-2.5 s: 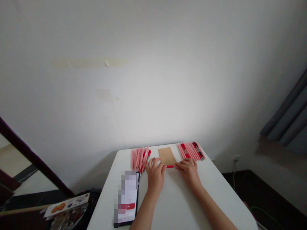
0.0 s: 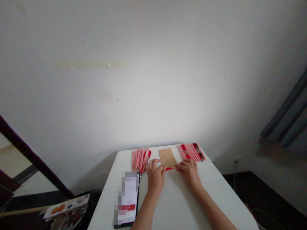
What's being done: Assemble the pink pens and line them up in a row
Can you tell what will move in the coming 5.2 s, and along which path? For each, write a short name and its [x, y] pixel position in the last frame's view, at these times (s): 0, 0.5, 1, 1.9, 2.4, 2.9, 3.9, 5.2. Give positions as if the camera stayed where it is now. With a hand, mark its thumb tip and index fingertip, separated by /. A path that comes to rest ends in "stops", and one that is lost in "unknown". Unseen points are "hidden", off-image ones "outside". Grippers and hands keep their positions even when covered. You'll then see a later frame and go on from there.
pink pen barrel with red grip: [167, 169] [166, 168] [164, 166] [157, 163] stops
left hand: [165, 166]/[166, 170] [162, 166]/[163, 168] [160, 165]/[161, 167] [156, 168]/[154, 167] [156, 167]/[154, 166] [167, 170]/[168, 168] [169, 171]/[169, 169] [170, 172]/[171, 169]
right hand: [176, 168]/[173, 165] [178, 165]/[176, 164] [182, 163]/[179, 162] [181, 163]/[179, 162] [181, 164]/[179, 162] [177, 169]/[174, 166] stops

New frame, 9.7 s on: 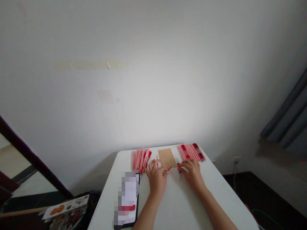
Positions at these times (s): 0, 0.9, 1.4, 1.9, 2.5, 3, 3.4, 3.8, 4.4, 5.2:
pink pen barrel with red grip: [157, 161] [157, 161] [157, 161] [157, 161] [157, 161] [157, 161] [157, 162] [158, 163] [163, 167] [164, 168]
left hand: [167, 172]/[168, 171] [171, 175]/[170, 175] [170, 175]/[170, 174] [167, 173]/[167, 170] [167, 172]/[167, 171] [161, 170]/[161, 165] [157, 168]/[156, 165] [157, 168]/[155, 167] [163, 168]/[163, 166] [164, 169]/[164, 167]
right hand: [180, 167]/[178, 166] [177, 170]/[176, 172] [176, 172]/[174, 173] [174, 173]/[173, 172] [175, 172]/[173, 172] [176, 170]/[174, 169] [178, 168]/[176, 167] [179, 168]/[176, 167] [180, 166]/[176, 162] [179, 167]/[175, 166]

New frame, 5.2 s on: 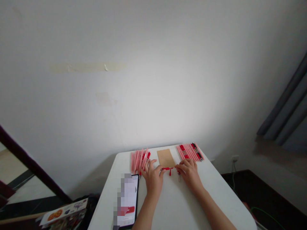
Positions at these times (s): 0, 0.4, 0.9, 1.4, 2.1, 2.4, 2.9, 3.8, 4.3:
pink pen barrel with red grip: [164, 169] [163, 167] [163, 167] [161, 166] [159, 167] stops
thin red ink refill: [171, 168] [171, 167] [171, 166] [172, 165] [174, 162] [174, 163] [175, 163] [173, 164] [171, 168]
left hand: [164, 170]/[164, 168] [162, 169]/[162, 167] [160, 169]/[161, 167] [159, 168]/[160, 166] [158, 166]/[157, 169] [156, 168]/[155, 168] [156, 169]/[155, 169] [158, 169]/[157, 168] [163, 170]/[163, 166]
right hand: [178, 168]/[175, 167] [179, 167]/[176, 166] [181, 166]/[177, 165] [181, 166]/[178, 165] [183, 165]/[180, 163] [182, 165]/[180, 163] [182, 165]/[180, 164] [181, 166]/[179, 165] [180, 167]/[177, 166]

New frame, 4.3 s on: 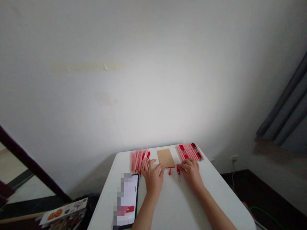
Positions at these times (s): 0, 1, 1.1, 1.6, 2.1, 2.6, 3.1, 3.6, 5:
thin red ink refill: [171, 167] [174, 164] [175, 164] [175, 165] [175, 164] [175, 164] [175, 164] [171, 168] [162, 168]
left hand: [163, 170]/[163, 166] [162, 173]/[163, 173] [163, 173]/[163, 174] [162, 171]/[163, 171] [162, 172]/[162, 172] [162, 173]/[162, 173] [162, 172]/[162, 172] [164, 171]/[165, 167] [159, 173]/[159, 170]

